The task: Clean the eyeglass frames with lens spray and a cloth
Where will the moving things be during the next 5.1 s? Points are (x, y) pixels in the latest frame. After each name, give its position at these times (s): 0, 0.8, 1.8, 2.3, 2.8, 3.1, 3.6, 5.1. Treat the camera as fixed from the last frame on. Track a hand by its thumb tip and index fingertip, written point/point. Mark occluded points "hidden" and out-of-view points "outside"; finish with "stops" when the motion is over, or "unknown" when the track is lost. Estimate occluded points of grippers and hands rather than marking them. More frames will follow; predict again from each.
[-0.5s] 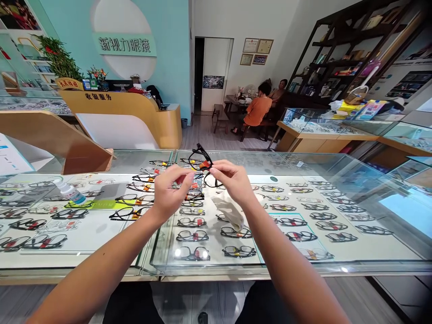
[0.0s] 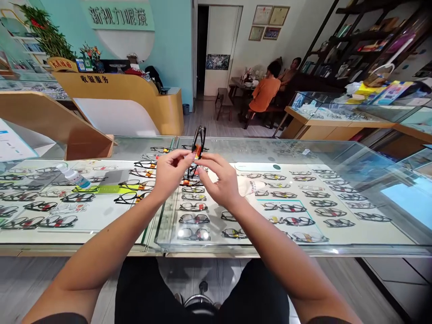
black eyeglasses with orange tag: (198, 151) (190, 194) (186, 197) stops
dark-rimmed eyeglasses: (190, 183) (190, 183) (190, 183) (187, 181) (186, 150) (190, 151) (198, 151) (190, 148)
left hand: (196, 155)/(195, 157) (189, 194)/(187, 197) (185, 181)/(184, 183) (187, 182)/(185, 183) (192, 154)/(189, 158) (197, 156)/(193, 158) (200, 159)/(197, 160) (194, 152)/(190, 155)
right hand: (200, 168)/(194, 164) (229, 149)/(234, 159) (220, 157)/(223, 163) (224, 147)/(226, 161) (213, 154)/(214, 166) (201, 162)/(204, 170) (205, 161)/(205, 167) (221, 161)/(221, 133)

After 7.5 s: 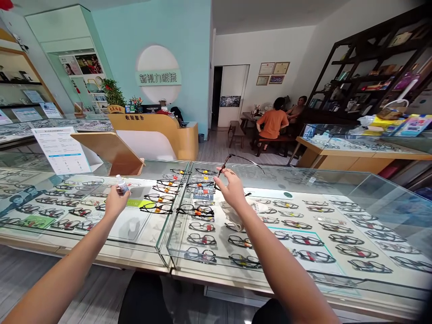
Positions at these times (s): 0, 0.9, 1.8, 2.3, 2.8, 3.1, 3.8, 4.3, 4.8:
dark-rimmed eyeglasses: (222, 173) (218, 174) (209, 179) (213, 174) (214, 174) (214, 174) (228, 166) (235, 163) (234, 164)
small spray bottle: (121, 185) (192, 174) (192, 177) (182, 169) (143, 166) (142, 169) (145, 170) stops
left hand: (130, 192)/(122, 188) (195, 167)/(198, 171) (195, 170)/(194, 183) (185, 164)/(184, 174) (150, 168)/(148, 167) (150, 174)/(147, 170) (153, 163)/(139, 154) (234, 245)/(244, 239) (223, 194)/(220, 191)
right hand: (214, 177)/(215, 169) (213, 179)/(210, 179) (208, 180)/(200, 184) (214, 175)/(205, 177) (214, 175)/(207, 177) (215, 174)/(208, 176) (230, 166)/(223, 166) (236, 163)/(229, 163) (235, 163)/(228, 163)

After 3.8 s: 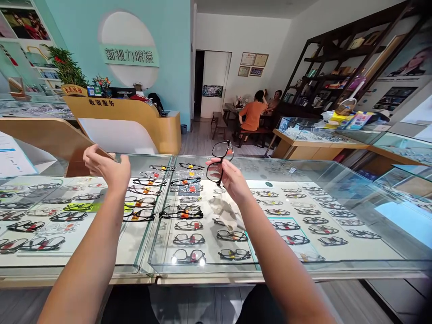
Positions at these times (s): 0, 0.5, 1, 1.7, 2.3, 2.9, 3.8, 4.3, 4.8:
cream cleaning cloth: (226, 211) (226, 211) (223, 211) (200, 190) (200, 189) (195, 182) (198, 186) (196, 180) (197, 180)
left hand: (125, 159)/(103, 149) (226, 249)/(237, 240) (213, 194)/(209, 190) (195, 187)/(191, 173) (193, 184)/(195, 165) (189, 179)/(189, 159) (197, 178)/(194, 178) (191, 191)/(194, 174) (194, 199)/(199, 179)

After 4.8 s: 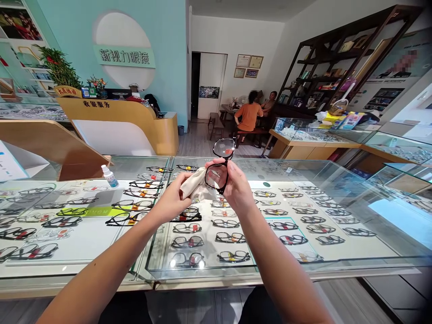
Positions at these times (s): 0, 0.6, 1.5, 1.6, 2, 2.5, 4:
dark-rimmed eyeglasses: (221, 162) (222, 162) (200, 180) (199, 181) (193, 186) (191, 188) (192, 189)
cream cleaning cloth: (194, 183) (197, 186) (178, 177) (178, 177) (183, 179) (178, 190) (184, 190)
left hand: (192, 201)/(197, 181) (193, 182)/(193, 183) (173, 164)/(171, 171) (174, 165)/(172, 173) (183, 173)/(184, 178) (185, 173)/(175, 177) (192, 181)/(187, 180)
right hand: (227, 163)/(215, 162) (229, 162)/(217, 162) (204, 177)/(192, 186) (202, 179)/(190, 187) (194, 184)/(184, 195) (193, 187)/(184, 199) (192, 189)/(185, 202)

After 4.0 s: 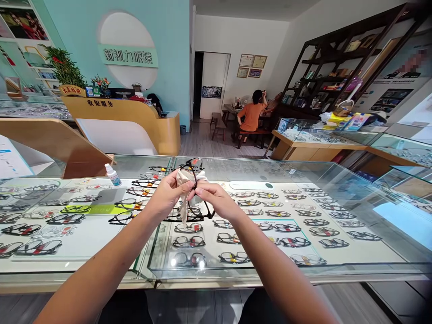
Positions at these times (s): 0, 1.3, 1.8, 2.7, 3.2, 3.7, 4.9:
dark-rimmed eyeglasses: (194, 189) (196, 194) (199, 189) (202, 189) (196, 192) (199, 190) (218, 172)
cream cleaning cloth: (187, 190) (188, 200) (189, 189) (190, 193) (190, 196) (192, 186) (192, 198)
left hand: (195, 181)/(190, 180) (196, 188)/(182, 183) (192, 180)/(192, 172) (192, 183)/(193, 186) (196, 183)/(186, 188) (197, 187)/(195, 181) (190, 182)/(187, 180)
right hand: (195, 190)/(188, 202) (196, 197)/(195, 212) (199, 187)/(194, 201) (202, 188)/(199, 203) (195, 196)/(193, 211) (199, 187)/(196, 202) (224, 169)/(213, 179)

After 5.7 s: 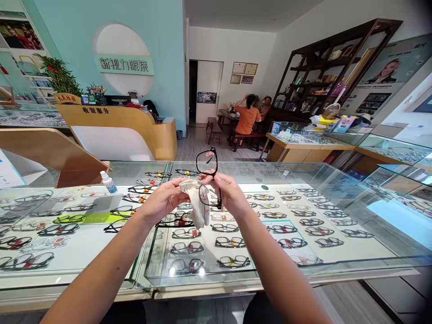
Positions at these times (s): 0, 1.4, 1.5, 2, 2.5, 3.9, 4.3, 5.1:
dark-rimmed eyeglasses: (209, 178) (204, 181) (204, 181) (199, 182) (199, 184) (197, 184) (201, 179) (194, 187)
cream cleaning cloth: (198, 200) (198, 209) (198, 208) (197, 204) (195, 207) (195, 206) (197, 197) (194, 211)
left hand: (187, 189)/(193, 183) (202, 194)/(200, 198) (203, 195)/(199, 206) (206, 204)/(199, 200) (199, 189)/(199, 184) (196, 188)/(200, 192) (205, 204)/(205, 187) (199, 193)/(193, 204)
right hand: (213, 175)/(204, 185) (206, 180)/(194, 190) (205, 180)/(194, 190) (203, 181)/(193, 190) (200, 183)/(186, 190) (202, 183)/(185, 187) (205, 179)/(193, 184) (197, 188)/(181, 191)

